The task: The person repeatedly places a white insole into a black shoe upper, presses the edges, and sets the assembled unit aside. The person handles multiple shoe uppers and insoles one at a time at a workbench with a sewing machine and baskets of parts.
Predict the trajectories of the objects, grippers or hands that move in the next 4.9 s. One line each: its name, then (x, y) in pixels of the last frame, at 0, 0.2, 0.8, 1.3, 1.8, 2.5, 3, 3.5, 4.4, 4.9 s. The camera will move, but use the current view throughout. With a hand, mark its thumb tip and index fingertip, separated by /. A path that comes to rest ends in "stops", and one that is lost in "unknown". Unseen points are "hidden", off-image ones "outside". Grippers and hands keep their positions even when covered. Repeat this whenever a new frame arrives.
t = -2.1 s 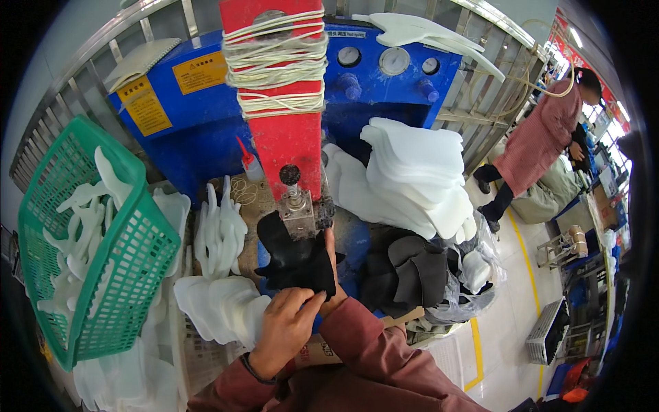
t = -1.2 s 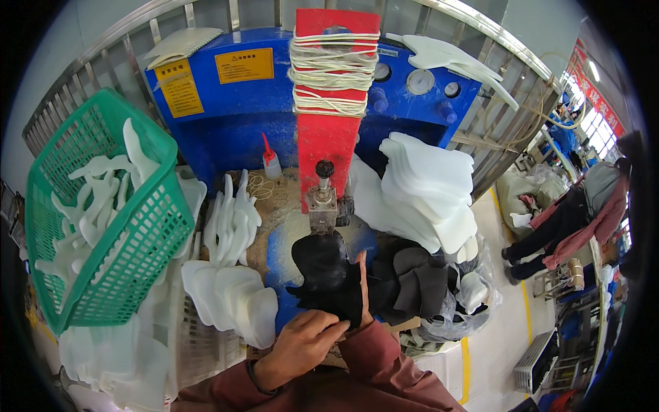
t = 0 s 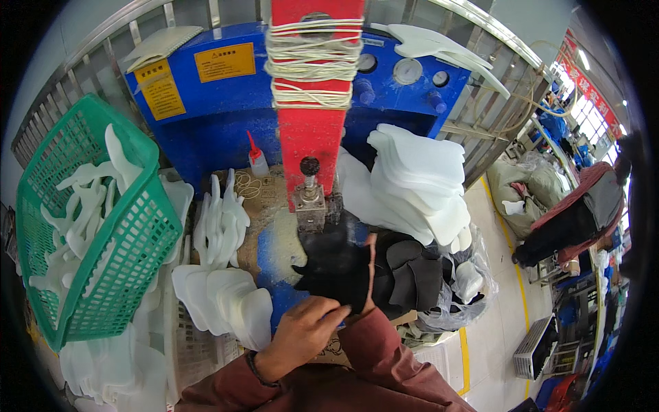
black fabric shoe upper: (336, 268) (305, 256) (316, 274) (338, 281) (351, 280) (353, 274) (341, 309) (338, 314) (343, 327) (336, 321)
white foam insole piece: (256, 316) (256, 316) (256, 316) (256, 316) (256, 316) (256, 316) (256, 316) (305, 355) (320, 326) (317, 316)
left hand: (334, 320)/(346, 311) (314, 307)/(323, 296) (279, 330)/(280, 317) (265, 329)/(266, 317) (243, 311)/(242, 298) (230, 306)/(228, 294) (258, 295)/(260, 284) (268, 328)/(267, 316) (307, 301)/(302, 291) (309, 319)/(323, 308)
right hand: (371, 235)/(321, 236) (340, 220)/(296, 227) (343, 240)/(300, 237) (366, 250)/(318, 248) (345, 273)/(320, 247) (386, 242)/(343, 229) (371, 276)/(329, 268) (370, 293)/(325, 291) (356, 306)/(315, 303) (351, 304)/(314, 299)

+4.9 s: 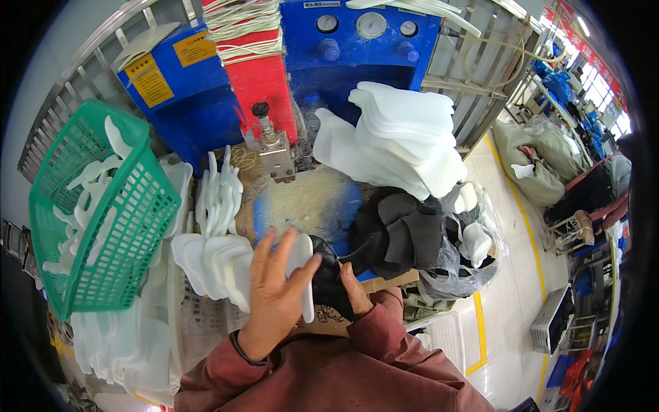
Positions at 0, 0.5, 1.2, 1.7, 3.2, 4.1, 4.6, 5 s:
black fabric shoe upper: (329, 280) (331, 280) (322, 282) (324, 287) (362, 301) (330, 305) (416, 330) (429, 356)
white foam insole piece: (302, 270) (305, 270) (297, 258) (300, 258) (339, 267) (320, 265) (409, 292) (428, 342)
left hand: (296, 274)/(309, 262) (294, 283)/(296, 261) (311, 276)/(307, 270) (316, 274)/(313, 262) (308, 267)/(302, 265) (345, 289)/(318, 243) (403, 374)/(410, 326) (403, 342)/(412, 322)
right hand: (343, 261)/(308, 259) (344, 257)/(307, 254) (327, 270)/(305, 269) (328, 273)/(306, 263) (382, 257)/(338, 251) (331, 273)/(302, 272) (432, 303)/(407, 306) (427, 346)/(423, 351)

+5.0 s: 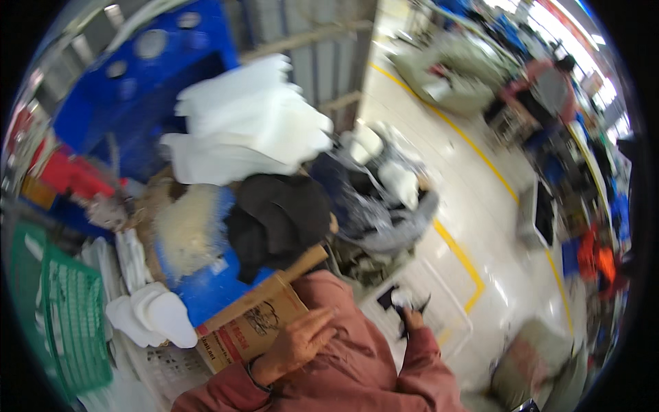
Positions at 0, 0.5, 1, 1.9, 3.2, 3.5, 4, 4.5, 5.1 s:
black fabric shoe upper: hidden (287, 207) (287, 207) (252, 239) (221, 287) (226, 298) (209, 264) (196, 255) (182, 234)
left hand: (330, 329)/(329, 306) (295, 318)/(293, 298) (270, 309)/(270, 291) (264, 264)/(246, 237) (219, 327)/(216, 317) (228, 320)/(228, 316) (230, 311)/(218, 290) (216, 294)/(207, 281) (201, 276)/(194, 255)
right hand: (401, 304)/(402, 310) (334, 255)/(320, 233) (323, 221)/(313, 209) (241, 283)/(234, 269) (253, 282)/(226, 281) (259, 277)/(217, 283) (244, 232)/(196, 242) (222, 230)/(197, 241) (197, 203)/(164, 217)

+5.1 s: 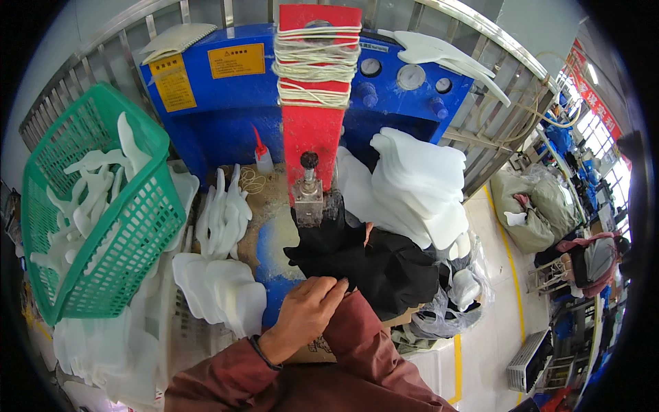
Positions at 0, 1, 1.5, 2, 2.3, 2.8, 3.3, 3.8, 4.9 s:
black fabric shoe upper: (327, 249) (302, 245) (307, 269) (330, 270) (338, 261) (338, 255) (338, 256) (324, 245) (339, 247)
left hand: (336, 298)/(344, 279) (305, 290)/(315, 278) (316, 321)/(327, 309) (330, 326)/(343, 313) (335, 320)/(348, 307) (333, 310)/(345, 299) (329, 311)/(343, 299) (324, 288)/(333, 275) (334, 298)/(341, 281)
right hand: (351, 230)/(309, 220) (338, 214)/(293, 203) (338, 241)/(293, 241) (363, 245)/(317, 239) (378, 243)/(333, 230) (382, 235)/(335, 224) (379, 235)/(333, 230) (360, 212)/(315, 203) (376, 219)/(336, 206)

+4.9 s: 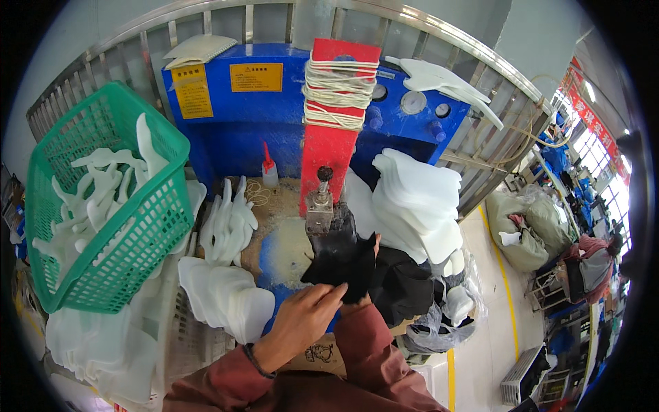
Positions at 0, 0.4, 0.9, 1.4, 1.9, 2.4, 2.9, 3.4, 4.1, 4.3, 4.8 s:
black fabric shoe upper: (341, 257) (351, 274) (336, 280) (355, 301) (334, 328) (328, 326) (335, 329) (343, 345) (329, 338) stops
white foam insole piece: (255, 312) (255, 312) (255, 312) (255, 312) (255, 312) (258, 316) (317, 347) (326, 334) (313, 330) (315, 329) (324, 320)
left hand: (335, 306)/(342, 288) (295, 331)/(298, 318) (285, 336)/(288, 324) (231, 314)/(232, 300) (255, 296)/(262, 288) (255, 298)/(259, 291) (276, 320)/(276, 311) (299, 314)/(300, 301) (299, 306)/(295, 299) (298, 304)/(297, 295) (319, 342)/(333, 338)
right hand: (376, 233)/(340, 220) (391, 252)/(352, 235) (370, 257)/(332, 247) (393, 276)/(347, 261) (362, 302)/(319, 298) (355, 302)/(313, 297) (355, 309)/(314, 300) (354, 316)/(313, 310) (343, 317)/(309, 313) (343, 317)/(311, 312) (346, 312)/(314, 307)

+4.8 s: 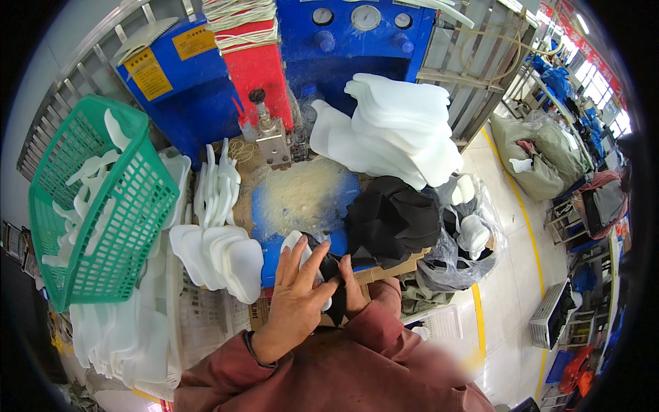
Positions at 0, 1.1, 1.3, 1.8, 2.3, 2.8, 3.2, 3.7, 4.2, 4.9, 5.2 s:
black fabric shoe upper: (332, 278) (338, 279) (352, 287) (358, 297) (364, 300) (356, 302) (356, 298) (353, 290) (410, 336) hidden hidden
white foam insole piece: (303, 260) (308, 262) (322, 265) (331, 265) (336, 264) (329, 261) (329, 261) (316, 249) (404, 294) hidden hidden
left hand: (313, 287)/(328, 282) (315, 280)/(324, 260) (305, 275)/(313, 259) (304, 270)/(301, 273) (308, 268)/(309, 266) (303, 266)/(306, 269) (280, 260)/(275, 241) (360, 278)/(336, 237) (405, 346)/(413, 294) (379, 302)/(384, 288) (353, 294)/(358, 282)
right hand: (342, 252)/(311, 252) (337, 268)/(317, 257) (364, 256)/(326, 251) (380, 252)/(332, 246) (385, 250)/(335, 244) (378, 248)/(331, 246) (378, 253)/(326, 246) (365, 262)/(333, 250) (428, 299)/(407, 289) (419, 261)/(423, 245) (390, 223)/(396, 209)

